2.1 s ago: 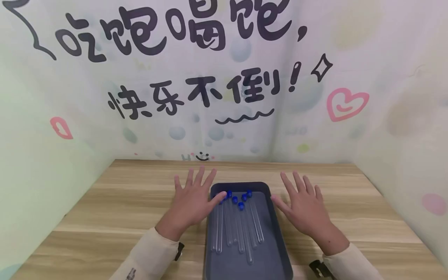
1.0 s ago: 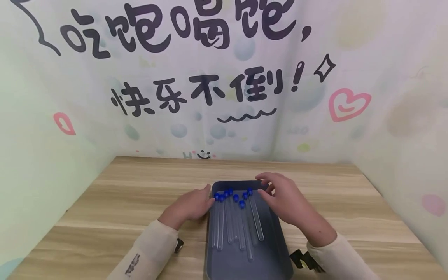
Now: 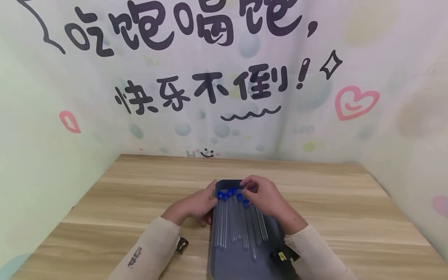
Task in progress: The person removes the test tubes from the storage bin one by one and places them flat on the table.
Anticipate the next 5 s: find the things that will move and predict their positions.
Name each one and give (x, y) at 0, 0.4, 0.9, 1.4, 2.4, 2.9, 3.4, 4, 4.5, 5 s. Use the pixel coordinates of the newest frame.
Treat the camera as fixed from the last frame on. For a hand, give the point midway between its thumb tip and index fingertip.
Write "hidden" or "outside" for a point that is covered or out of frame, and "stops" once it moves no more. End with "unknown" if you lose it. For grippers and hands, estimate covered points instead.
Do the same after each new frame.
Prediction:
clear test tube with blue cap: (260, 216) (260, 216) (259, 215) (256, 215) (259, 219) (260, 219) (257, 215) (259, 208) (271, 207) (282, 201)
right hand: (241, 188) (247, 190) (249, 193) (251, 194) (249, 197) (249, 197) (250, 193) (253, 185) (264, 184) (276, 179)

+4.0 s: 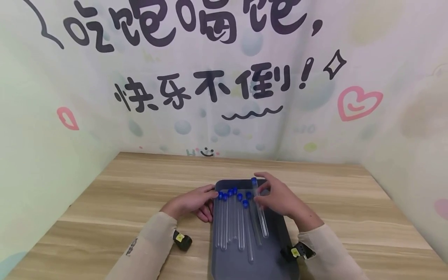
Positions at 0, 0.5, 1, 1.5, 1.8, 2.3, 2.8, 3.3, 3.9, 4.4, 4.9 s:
clear test tube with blue cap: (260, 208) (273, 208) (284, 202) (289, 203) (289, 209) (289, 214) stops
right hand: (254, 186) (265, 184) (277, 180) (282, 183) (282, 189) (281, 193) (281, 196) (282, 195) (279, 185) (270, 181) (255, 179)

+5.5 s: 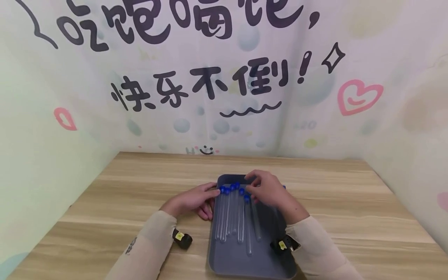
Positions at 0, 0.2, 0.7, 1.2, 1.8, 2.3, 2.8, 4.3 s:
clear test tube with blue cap: (255, 215) (255, 215) (255, 215) (254, 215) (253, 214) (254, 215) (253, 216) (255, 203)
right hand: (245, 183) (243, 185) (246, 188) (247, 191) (246, 193) (246, 193) (246, 192) (249, 180)

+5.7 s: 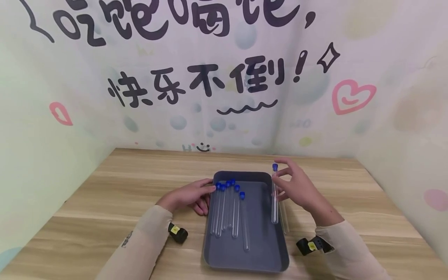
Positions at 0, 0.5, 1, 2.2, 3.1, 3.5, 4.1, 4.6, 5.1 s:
clear test tube with blue cap: (275, 194) (285, 200) (291, 203) (288, 210) stops
right hand: (272, 168) (281, 170) (283, 179) (282, 189) (282, 180) (276, 177) (263, 183) (253, 191) (246, 199)

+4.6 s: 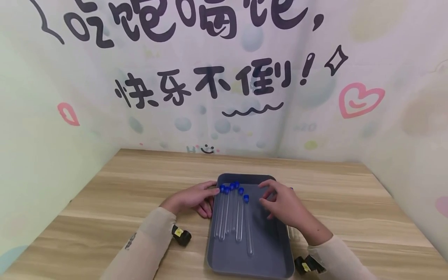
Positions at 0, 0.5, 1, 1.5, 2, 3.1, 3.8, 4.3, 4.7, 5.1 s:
right hand: (258, 194) (251, 202) (248, 202) (245, 193) (240, 189) (245, 195) (244, 201) (244, 204) stops

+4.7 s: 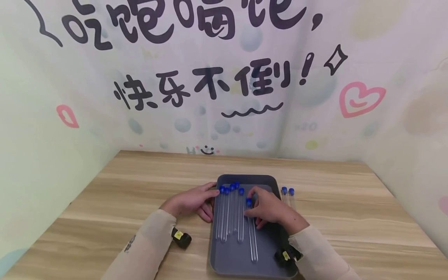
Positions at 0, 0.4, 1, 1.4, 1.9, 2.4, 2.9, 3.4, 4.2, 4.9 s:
clear test tube with blue cap: (252, 231) (253, 231) (253, 227) (252, 225) (254, 215) (271, 204) (289, 206) (298, 208) (302, 213) (301, 215)
right hand: (245, 206) (246, 206) (246, 201) (245, 199) (246, 188) (264, 177) (283, 179) (291, 182) (297, 190) (295, 193)

